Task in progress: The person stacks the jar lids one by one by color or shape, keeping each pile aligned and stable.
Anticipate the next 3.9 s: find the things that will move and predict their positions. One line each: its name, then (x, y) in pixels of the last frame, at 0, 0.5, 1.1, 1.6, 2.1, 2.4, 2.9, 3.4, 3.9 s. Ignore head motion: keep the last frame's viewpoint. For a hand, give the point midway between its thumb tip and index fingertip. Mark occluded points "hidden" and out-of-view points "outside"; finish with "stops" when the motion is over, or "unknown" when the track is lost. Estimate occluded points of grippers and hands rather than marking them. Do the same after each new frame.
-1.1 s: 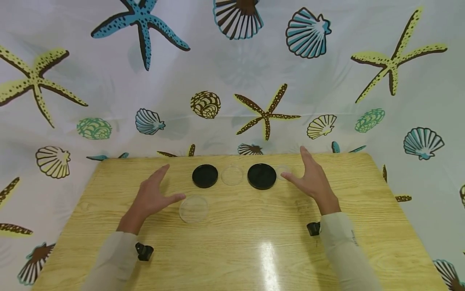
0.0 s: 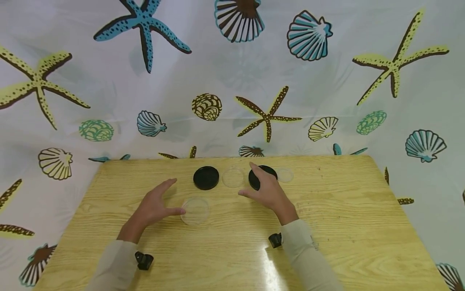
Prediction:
left hand: (174, 189) (176, 195) (179, 200) (182, 202) (183, 204) unknown
right hand: (231, 173) (218, 185) (205, 194) (196, 201) (193, 203) (193, 202) (193, 201) (196, 200) (201, 201)

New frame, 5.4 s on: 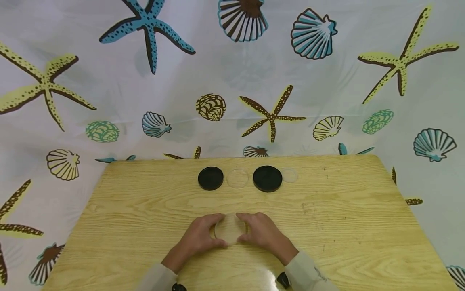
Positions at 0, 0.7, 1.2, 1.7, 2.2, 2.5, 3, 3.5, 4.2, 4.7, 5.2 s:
left hand: (215, 221) (216, 222) (215, 219) (214, 212) (216, 199) (217, 188) (218, 180) (219, 173) stops
right hand: (225, 218) (225, 220) (228, 216) (233, 207) (238, 195) (240, 186) (235, 174) (232, 171) stops

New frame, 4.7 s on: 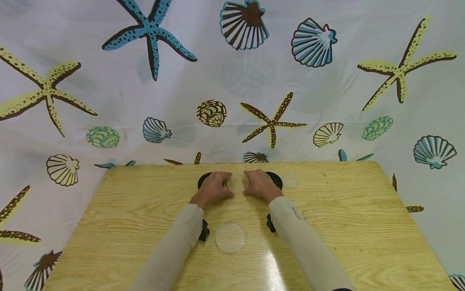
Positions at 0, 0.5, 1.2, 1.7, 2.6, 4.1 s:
medium clear lid: (238, 184) (238, 183) (238, 182) (237, 179) (238, 185) (232, 214)
left hand: (222, 180) (221, 179) (221, 176) (221, 175) (220, 180) (215, 203)
right hand: (230, 178) (230, 179) (230, 176) (230, 175) (231, 180) (227, 203)

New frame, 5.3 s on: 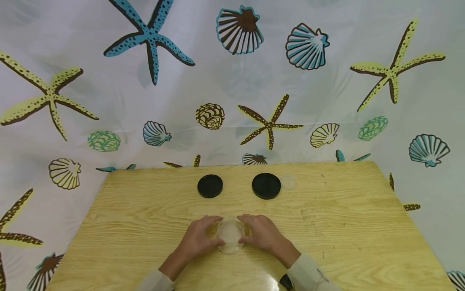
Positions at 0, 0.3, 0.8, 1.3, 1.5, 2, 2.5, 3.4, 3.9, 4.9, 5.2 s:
left hand: (214, 221) (213, 224) (212, 227) (212, 228) (212, 228) (213, 226) (216, 221) (235, 196) (248, 187) (265, 173) (266, 174)
right hand: (226, 220) (226, 223) (224, 225) (225, 226) (225, 226) (230, 220) (239, 213) (267, 195) (275, 188) (280, 176) (279, 175)

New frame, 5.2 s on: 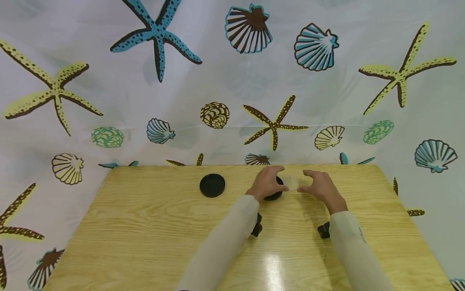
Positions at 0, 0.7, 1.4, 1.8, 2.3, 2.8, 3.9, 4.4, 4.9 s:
small translucent lid: (291, 184) (291, 183) (291, 182) (291, 183) (292, 180) (291, 179) (283, 186) (275, 189) (266, 195)
left hand: (269, 175) (272, 178) (272, 177) (272, 177) (273, 175) (272, 174) (263, 180) (257, 183) (248, 188)
right hand: (282, 176) (278, 178) (277, 178) (277, 177) (279, 176) (278, 174) (270, 180) (263, 183) (255, 190)

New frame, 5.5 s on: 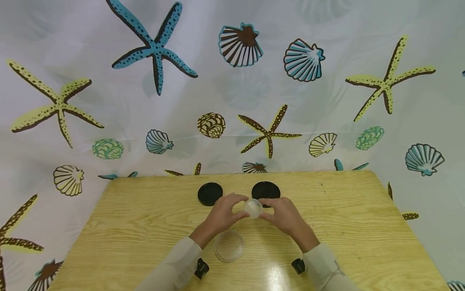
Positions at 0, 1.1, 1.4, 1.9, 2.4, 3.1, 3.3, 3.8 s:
small translucent lid: (253, 209) (238, 225) (235, 230) (232, 239) (231, 243) stops
left hand: (236, 200) (222, 216) (219, 221) (216, 229) (215, 233) (214, 234) (214, 232) (219, 217)
right hand: (243, 203) (230, 216) (228, 220) (224, 228) (223, 233) (224, 232) (226, 228) (238, 216)

